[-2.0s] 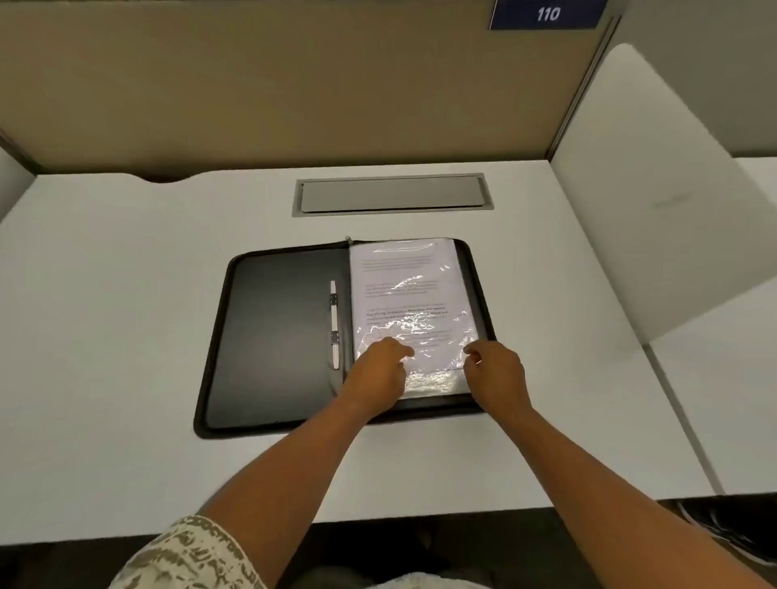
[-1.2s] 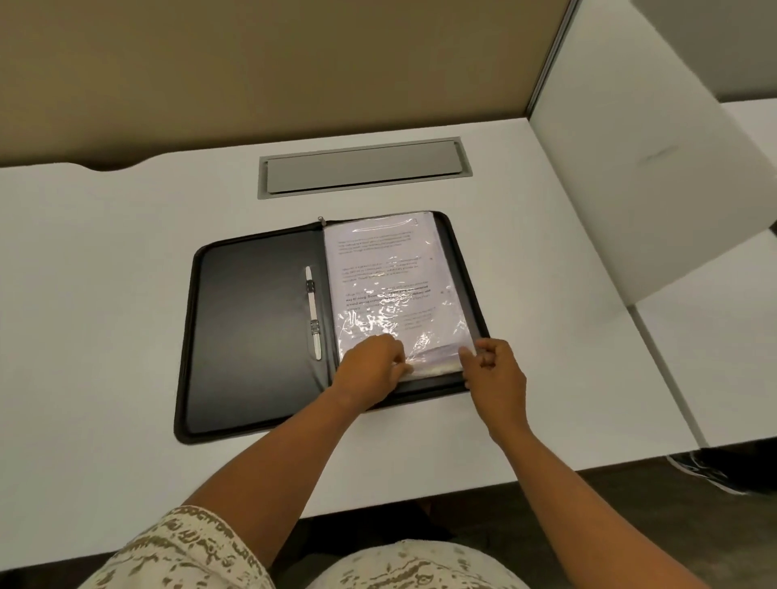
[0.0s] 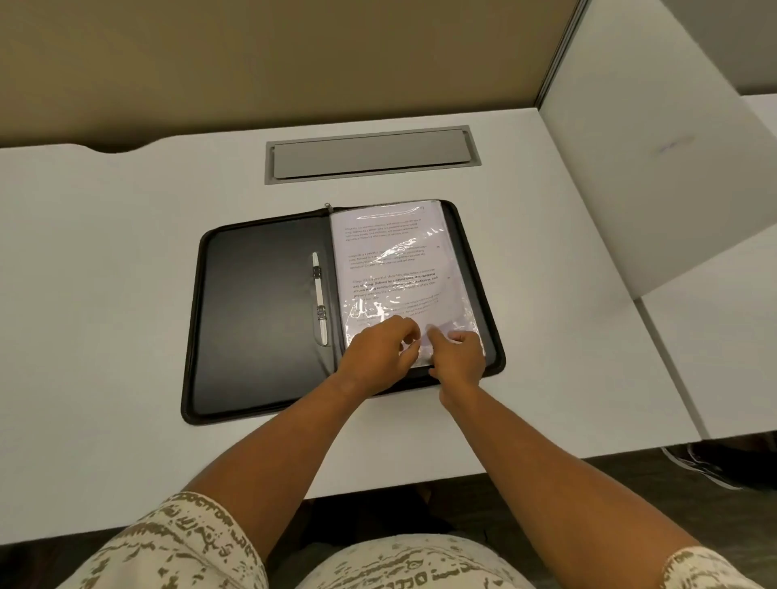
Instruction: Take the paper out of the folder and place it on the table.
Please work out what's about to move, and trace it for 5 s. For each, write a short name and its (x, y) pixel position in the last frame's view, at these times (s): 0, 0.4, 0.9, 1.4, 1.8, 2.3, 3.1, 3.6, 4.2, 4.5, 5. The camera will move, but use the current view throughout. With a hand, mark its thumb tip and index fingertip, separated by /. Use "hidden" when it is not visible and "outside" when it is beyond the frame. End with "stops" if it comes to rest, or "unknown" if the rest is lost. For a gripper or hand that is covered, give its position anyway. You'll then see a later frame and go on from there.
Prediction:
printed paper sheet: (399, 277) (400, 282) (408, 306) (403, 352) (402, 416) (402, 479) (384, 486) (281, 379) (139, 354) (76, 350) (70, 336)
left hand: (419, 341)/(418, 338) (420, 346)/(419, 334) (365, 350)/(369, 356) (350, 382)/(344, 382) (341, 449)/(346, 447) (342, 438)/(350, 441) (312, 454)/(329, 444) (229, 370)/(242, 374) (106, 362)/(107, 364) (51, 352)/(54, 353) (72, 356)/(47, 337)
right hand: (430, 323)/(444, 332) (445, 331)/(447, 332) (448, 366)/(452, 360) (467, 400)/(467, 392) (468, 403)/(471, 403) (471, 454)/(465, 442) (474, 434)/(466, 430) (370, 360)/(365, 358) (250, 349)/(252, 353) (200, 343)/(192, 348) (177, 339)/(173, 341)

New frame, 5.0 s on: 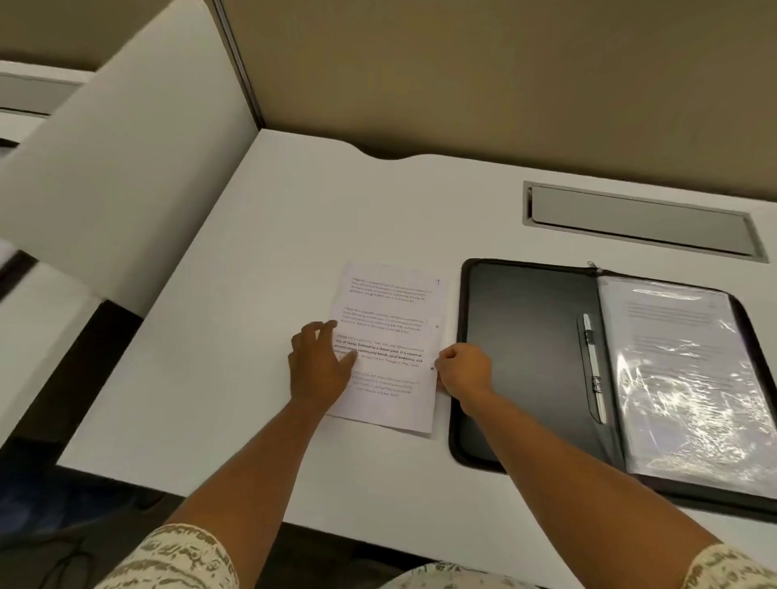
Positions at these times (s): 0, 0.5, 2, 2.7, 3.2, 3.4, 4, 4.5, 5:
printed paper sheet: hidden hidden hidden (748, 397) (748, 397) (748, 397) (760, 392) (763, 393) (767, 407)
clear plastic sleeve: (690, 376) (690, 376) (700, 384) (595, 365) (546, 358) stops
clear plastic sleeve: hidden hidden hidden (753, 405) (753, 405) (753, 405) (754, 399) (740, 395) (730, 393)
left hand: (354, 352)/(332, 325) (379, 362)/(361, 334) (654, 441)/(635, 412) (575, 381)/(568, 387) (574, 393)/(557, 363) (641, 427)/(645, 412) (724, 465)/(706, 470) (719, 462)/(709, 465) (712, 470)/(706, 483)
right hand: (441, 363)/(438, 365) (444, 360)/(437, 356) (725, 467)/(719, 432) (696, 474)/(680, 431) (766, 490)/outside outside outside (762, 463)/(757, 467) (767, 498)/(770, 489)

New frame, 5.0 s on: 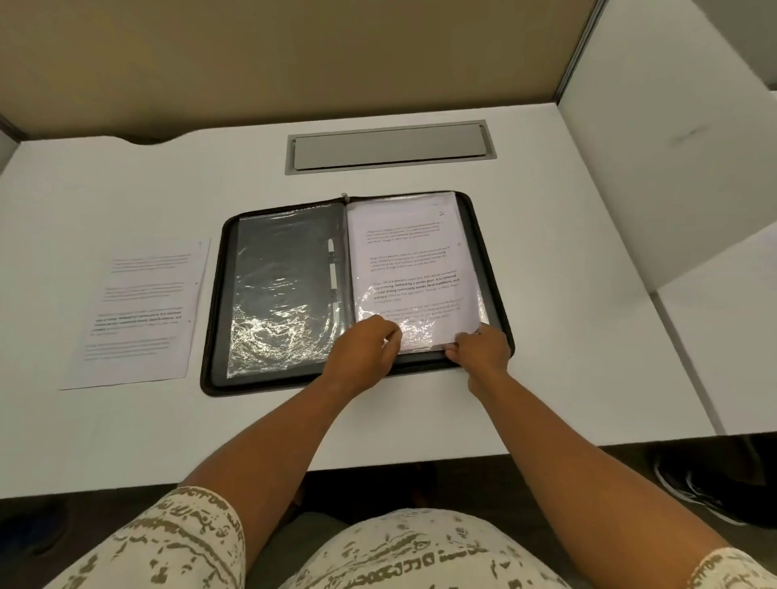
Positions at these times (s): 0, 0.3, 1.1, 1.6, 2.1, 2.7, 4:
printed paper sheet: (412, 270) (414, 275) (410, 329) (421, 356) (417, 403) (424, 479) (273, 300)
left hand: (395, 335)/(395, 347) (361, 341)/(361, 354) (342, 383)/(346, 388) (349, 423)/(356, 422) (359, 435)/(363, 436) (347, 472)/(356, 465) (216, 342)/(220, 355)
right hand: (461, 346)/(456, 338) (450, 356)/(453, 353) (444, 407)/(451, 400) (486, 415)/(489, 411) (484, 455)/(484, 448) (482, 481)/(475, 461) (334, 327)/(329, 329)

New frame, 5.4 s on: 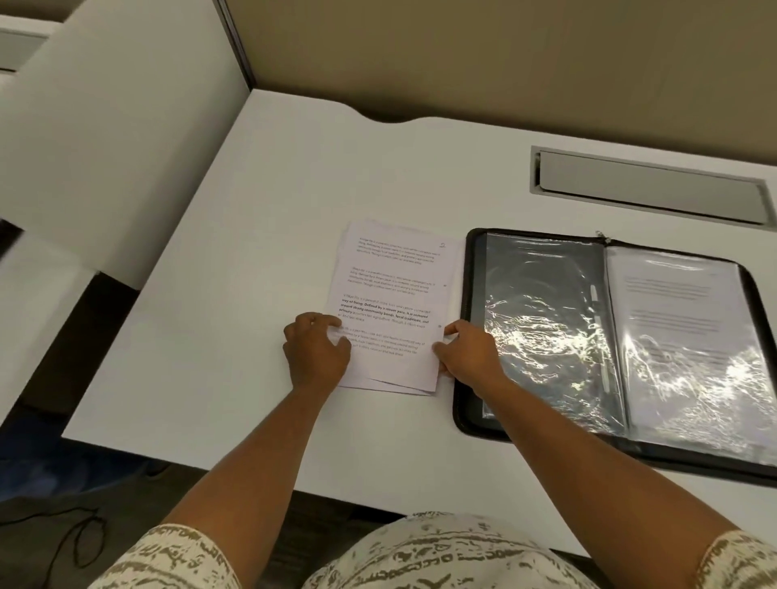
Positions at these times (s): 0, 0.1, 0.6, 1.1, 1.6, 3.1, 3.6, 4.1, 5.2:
printed paper sheet: hidden hidden hidden hidden (737, 361) (737, 361) (745, 358) (735, 356) (733, 441)
clear plastic sleeve: (690, 344) (690, 344) (690, 344) (683, 347) (667, 347) (549, 328) stops
clear plastic sleeve: hidden hidden hidden hidden (747, 369) (747, 369) (736, 363) (718, 356) (693, 347)
left hand: (343, 340)/(339, 325) (341, 341)/(340, 327) (422, 336)/(422, 326) (604, 391)/(602, 378) (614, 381)/(617, 385) (685, 454)/(686, 396) (692, 417)/(689, 435) (734, 439)/(697, 424) (642, 477)/(637, 470)
right hand: (434, 345)/(443, 334) (443, 337)/(451, 330) (548, 351)/(544, 352) (697, 429)/(758, 421) (705, 429)/(728, 383) outside (771, 453)/outside outside outside

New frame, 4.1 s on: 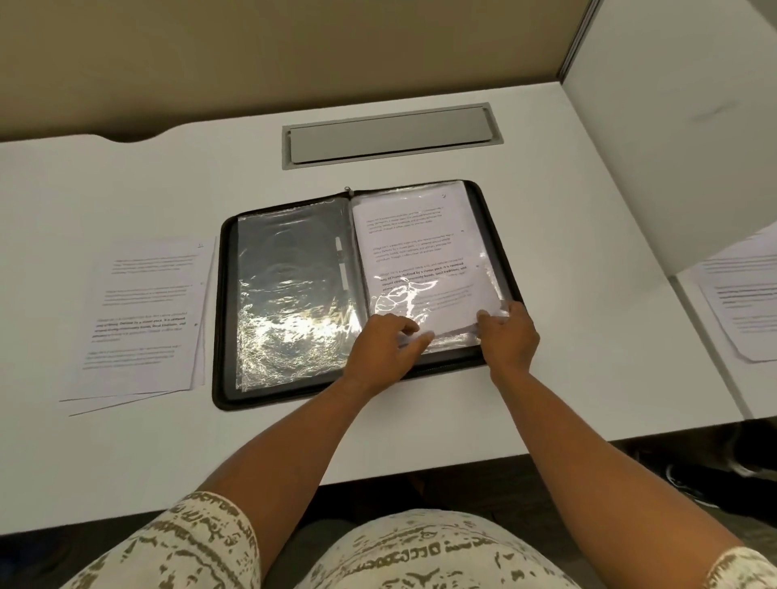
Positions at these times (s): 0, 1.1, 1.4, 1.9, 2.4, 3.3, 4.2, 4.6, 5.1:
printed paper sheet: (426, 261) (433, 333) (434, 365) (444, 417) (468, 462) (310, 334) (156, 311) (150, 314) (143, 325)
left hand: (430, 332)/(418, 330) (376, 393)/(374, 389) (376, 436)/(376, 428) (378, 419)/(381, 415) (389, 467)/(398, 454) (234, 355)/(236, 356) (75, 337)/(84, 340) (73, 343)/(70, 336) (63, 352)/(65, 361)
right hand: (484, 311)/(494, 305) (497, 387)/(494, 385) (496, 377)/(493, 376) (502, 433)/(496, 425) (535, 489)/(523, 465) (376, 339)/(367, 335) (211, 311)/(203, 309) (204, 307)/(199, 315) (200, 319)/(202, 326)

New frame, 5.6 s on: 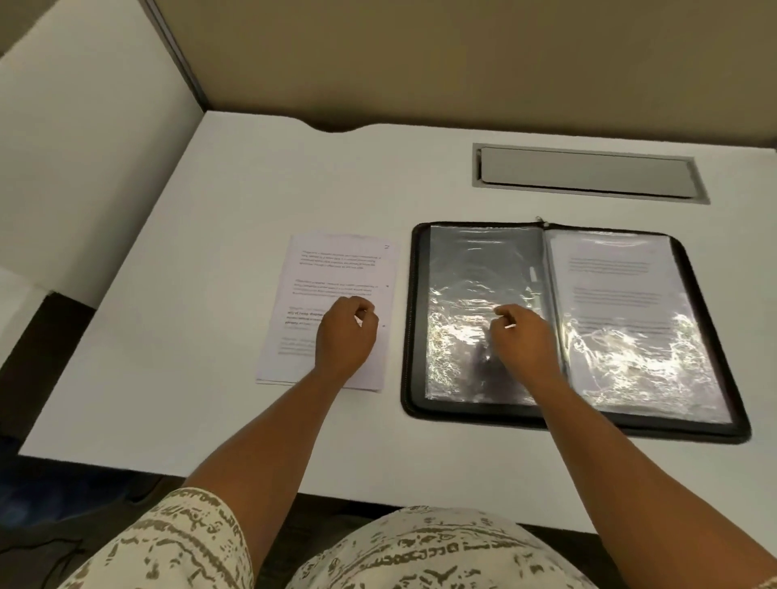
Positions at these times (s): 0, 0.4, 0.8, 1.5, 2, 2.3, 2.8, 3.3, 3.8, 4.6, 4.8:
printed paper sheet: hidden hidden hidden (660, 321) (660, 321) (660, 321) (671, 321) (673, 320) (666, 320) (672, 343) (674, 374)
clear plastic sleeve: (629, 319) (629, 319) (620, 318) (562, 305) (500, 311) stops
left hand: (371, 312)/(375, 309) (487, 334)/(491, 335) (580, 392)/(583, 382) (532, 327)/(518, 306) (510, 347)/(491, 314) (599, 399)/(602, 391) (644, 405)/(627, 401) (647, 393)/(631, 395) (649, 390)/(636, 392) (615, 397)/(613, 375) (592, 395)/(590, 380)
right hand: (503, 321)/(498, 310) (614, 376)/(628, 355) (668, 409)/(725, 409) (596, 393)/(596, 362) (682, 415)/(698, 411) (713, 421)/(721, 402) (742, 425)/(732, 411) (715, 408)/(729, 416) (695, 389)/(730, 405) (701, 432)/(705, 415) (714, 454)/(720, 446)

